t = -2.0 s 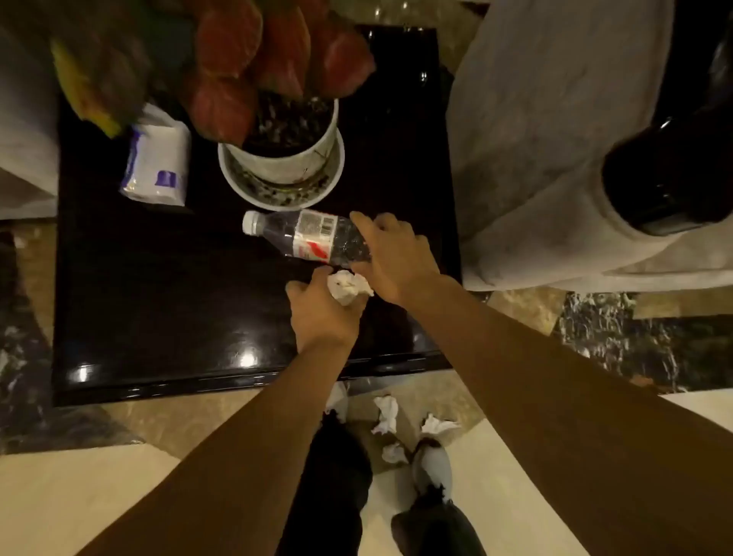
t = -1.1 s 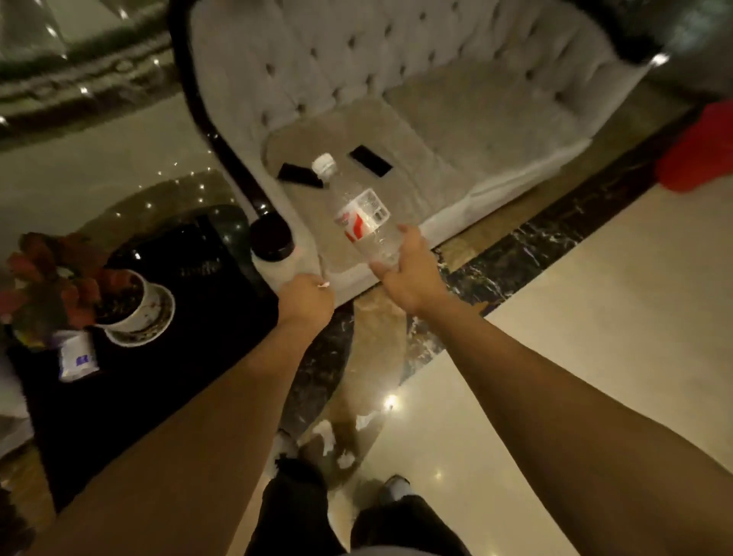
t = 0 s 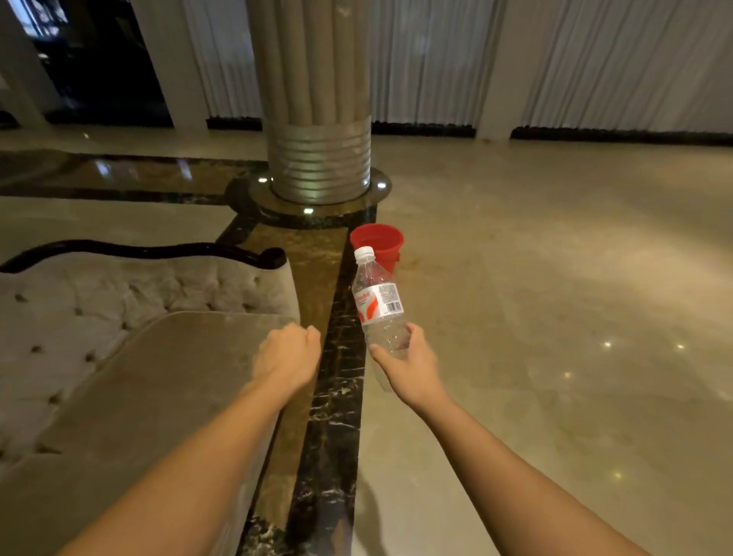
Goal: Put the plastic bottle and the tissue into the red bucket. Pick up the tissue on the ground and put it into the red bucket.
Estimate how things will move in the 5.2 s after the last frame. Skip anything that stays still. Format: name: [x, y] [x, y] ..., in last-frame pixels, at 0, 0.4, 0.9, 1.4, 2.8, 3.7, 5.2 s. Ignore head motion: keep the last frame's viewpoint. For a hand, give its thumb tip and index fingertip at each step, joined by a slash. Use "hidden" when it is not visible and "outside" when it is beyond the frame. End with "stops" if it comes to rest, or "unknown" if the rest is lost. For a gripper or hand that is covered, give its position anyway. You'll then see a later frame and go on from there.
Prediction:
clear plastic bottle: [380, 310] [396, 233] [396, 170] [385, 151] [378, 254] [371, 199] hidden
crumpled white tissue: hidden hidden hidden hidden [369, 270] [367, 199] hidden
left hand: [309, 322]/[305, 349] [359, 239]/[356, 262] [369, 192]/[367, 203] [363, 174]/[361, 177] [370, 259]/[369, 264] [360, 191]/[359, 194] [460, 340]/[463, 352]
right hand: [371, 345]/[397, 322] [388, 252]/[409, 247] [391, 184]/[403, 182] [381, 158]/[392, 162] [374, 254]/[382, 260] [370, 194]/[370, 198] [427, 311]/[424, 313]

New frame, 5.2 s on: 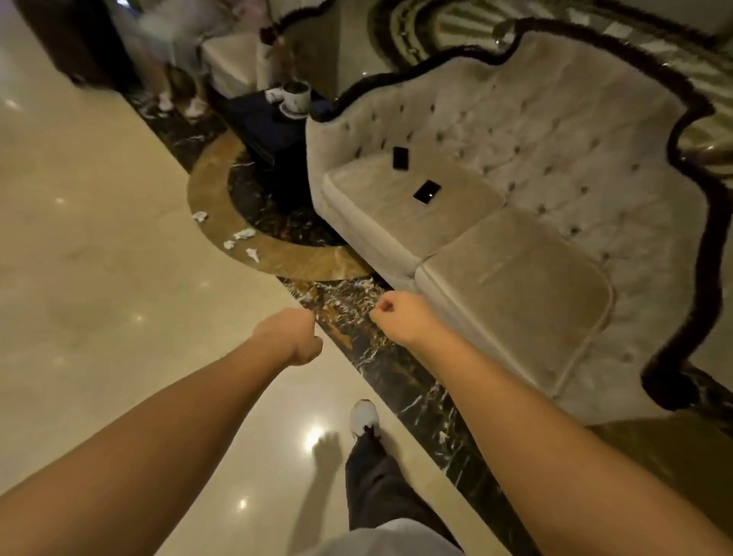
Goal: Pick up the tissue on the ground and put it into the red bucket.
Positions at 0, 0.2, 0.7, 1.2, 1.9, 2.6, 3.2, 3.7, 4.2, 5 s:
left hand: [317, 334]/[307, 330] [277, 290]/[266, 291] [224, 214]/[218, 220] [190, 154]/[185, 152] [263, 254]/[256, 245] [259, 239]/[256, 239] [215, 140]/[211, 150] [242, 86]/[231, 99] [430, 209]/[409, 220] outside
right hand: [372, 312]/[377, 321] [338, 261]/[341, 272] [255, 183]/[263, 187] [211, 129]/[216, 133] [248, 235]/[238, 234] [238, 231]/[246, 233] [204, 119]/[215, 129] [239, 64]/[249, 85] [456, 188]/[460, 215] outside

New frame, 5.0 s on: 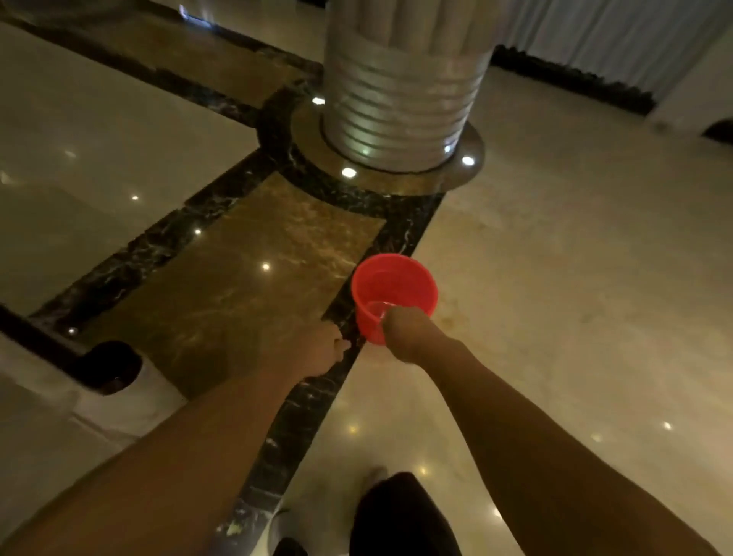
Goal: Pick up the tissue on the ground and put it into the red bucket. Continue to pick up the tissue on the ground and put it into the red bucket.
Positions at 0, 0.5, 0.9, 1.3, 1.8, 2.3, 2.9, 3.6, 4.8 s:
narrow crumpled white tissue: hidden hidden [390, 271] [401, 288] [401, 288] hidden hidden hidden hidden
large crumpled white tissue: hidden hidden [420, 254] [405, 283] [405, 283] hidden hidden hidden hidden
left hand: [345, 340]/[334, 358] [417, 243]/[412, 250] [417, 215]/[410, 214] [404, 201]/[401, 202] [376, 224]/[369, 231] [237, 413]/[228, 428] outside unknown
right hand: [386, 329]/[384, 329] [461, 227]/[458, 231] [448, 193]/[452, 189] [450, 192]/[450, 201] [404, 213]/[405, 215] [251, 390]/[241, 387] outside unknown

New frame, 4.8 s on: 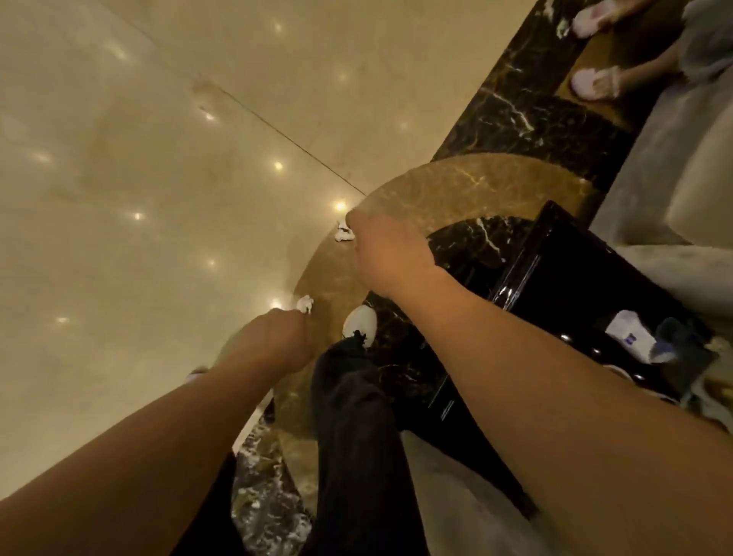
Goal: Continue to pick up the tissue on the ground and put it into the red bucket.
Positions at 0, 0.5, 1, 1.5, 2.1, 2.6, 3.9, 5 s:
small crumpled white tissue: [305, 304] [305, 304] [305, 304] [306, 307] [276, 259] hidden hidden hidden
curled white tissue: [344, 232] [344, 232] [344, 232] [307, 238] hidden hidden hidden hidden
left hand: [308, 337]/[298, 324] [306, 322]/[312, 303] [307, 308]/[312, 295] [305, 305]/[306, 304] [273, 264]/[268, 256] outside unknown
right hand: [360, 240]/[354, 227] [349, 256]/[344, 241] [332, 249]/[328, 233] [302, 241]/[314, 236] [284, 229]/[291, 232] outside unknown

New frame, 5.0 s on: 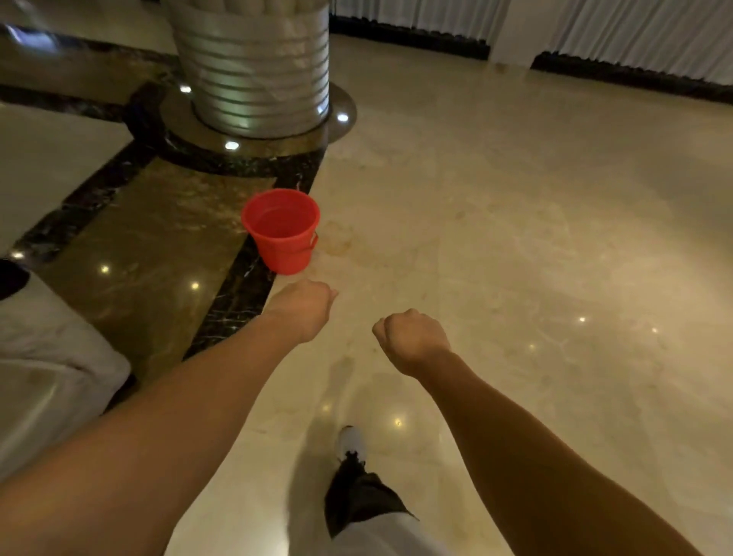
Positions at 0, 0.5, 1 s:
left hand: [332, 291]/[321, 300] [273, 197]/[266, 207] [257, 128]/[254, 131]
right hand: [390, 330]/[395, 344] [313, 176]/[329, 192] [282, 114]/[288, 122]

